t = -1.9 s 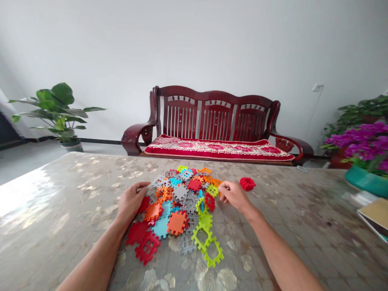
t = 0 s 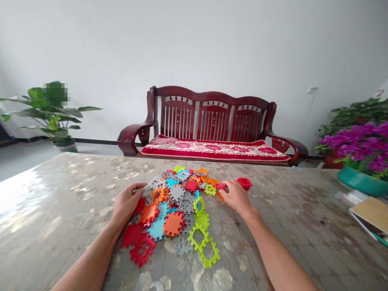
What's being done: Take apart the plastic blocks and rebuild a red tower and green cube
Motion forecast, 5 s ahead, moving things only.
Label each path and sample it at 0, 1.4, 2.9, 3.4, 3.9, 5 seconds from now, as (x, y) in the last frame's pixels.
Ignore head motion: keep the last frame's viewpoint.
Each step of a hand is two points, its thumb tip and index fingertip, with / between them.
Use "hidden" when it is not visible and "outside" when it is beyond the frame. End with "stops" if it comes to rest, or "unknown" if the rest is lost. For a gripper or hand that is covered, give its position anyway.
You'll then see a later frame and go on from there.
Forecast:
red plastic tile: (222, 188) (218, 188) (245, 182) stops
right hand: (222, 189)/(221, 184) (220, 189)/(215, 176) (251, 185)/(247, 174) (239, 182)/(252, 174) (242, 182)/(248, 175) (207, 190)/(197, 179)

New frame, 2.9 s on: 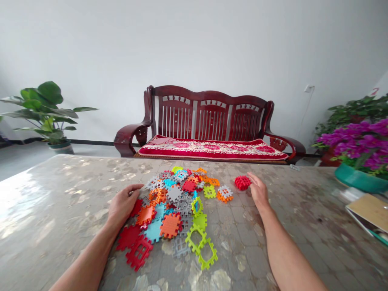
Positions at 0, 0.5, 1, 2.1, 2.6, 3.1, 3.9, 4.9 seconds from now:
red solid plastic tile: (189, 186) (189, 186) (189, 186) (189, 186) (195, 185) (222, 187) (231, 178) (242, 179)
right hand: (249, 184)/(245, 173) (237, 182)/(250, 173) (240, 181)/(246, 174) (205, 190)/(195, 179) (205, 185)/(195, 181) (232, 188)/(223, 177) (228, 180)/(231, 171) (239, 179)/(247, 170)

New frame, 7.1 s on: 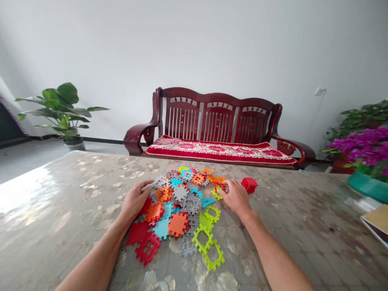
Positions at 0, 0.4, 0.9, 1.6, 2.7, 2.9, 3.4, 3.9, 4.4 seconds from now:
red plastic frame tile: (219, 187) (217, 186) (217, 186) (248, 177) (243, 185) (241, 187) (242, 191) (236, 197) (239, 189)
left hand: (150, 187)/(153, 182) (158, 187)/(162, 181) (170, 183)/(171, 176) (152, 186)/(155, 183) stops
right hand: (220, 190)/(223, 184) (215, 191)/(218, 184) (214, 190)/(217, 184) (245, 177)/(250, 170) (247, 184)/(242, 176) (245, 187)/(240, 178) (243, 185)/(240, 181) (233, 205)/(230, 189) (237, 195)/(232, 185)

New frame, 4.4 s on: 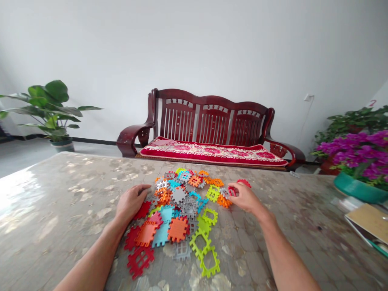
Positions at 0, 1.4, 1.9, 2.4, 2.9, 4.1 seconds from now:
red plastic frame tile: (233, 191) (243, 182) stops
right hand: (231, 197)/(227, 187) (240, 185)/(248, 176) (233, 186)/(231, 176) (212, 193)/(211, 182) (190, 208)/(194, 189) (183, 236)/(174, 222)

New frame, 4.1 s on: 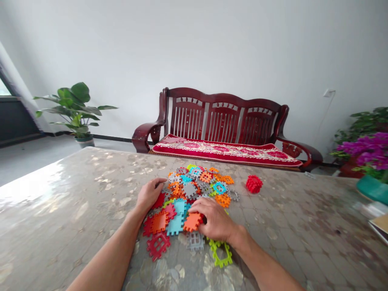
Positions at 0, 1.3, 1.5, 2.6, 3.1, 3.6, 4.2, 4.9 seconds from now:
red plastic frame tile: hidden (230, 187) (235, 180) (255, 180) stops
red plastic window tile: hidden hidden hidden hidden hidden hidden (203, 195) (210, 186)
orange solid plastic tile: (193, 221) (216, 190) (216, 190) (216, 190) hidden hidden hidden hidden
grey plastic window tile: (195, 240) (195, 240) (195, 240) (195, 240) (195, 240) (202, 228) (215, 221) (213, 219)
green plastic frame tile: hidden (191, 219) (191, 219) (191, 219) (191, 219) (197, 213) hidden hidden
right hand: (196, 227)/(188, 213) (228, 190)/(230, 180) (235, 184)/(239, 173) (220, 198)/(220, 183) (207, 207)/(207, 190) (204, 238)/(197, 218) (205, 201)/(203, 191) (217, 185)/(213, 185)

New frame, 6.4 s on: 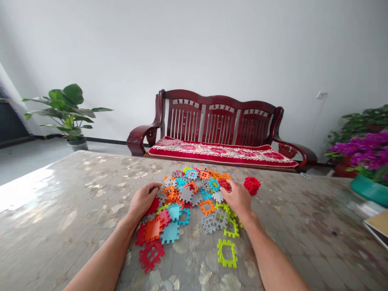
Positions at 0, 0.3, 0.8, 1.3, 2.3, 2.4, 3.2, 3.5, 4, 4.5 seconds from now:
red plastic window tile: (224, 184) (248, 177) (252, 181) stops
red plastic lattice tile: hidden hidden hidden hidden (190, 201) (190, 201) (189, 201) (193, 208) (189, 205) (212, 191)
right hand: (223, 187)/(226, 181) (245, 179)/(249, 174) (254, 180)/(258, 176) (205, 199)/(201, 192) (214, 186)/(209, 184) (215, 186)/(211, 183) (192, 206)/(194, 206) (199, 195)/(198, 198) (192, 209)/(191, 207) (214, 185)/(209, 184)

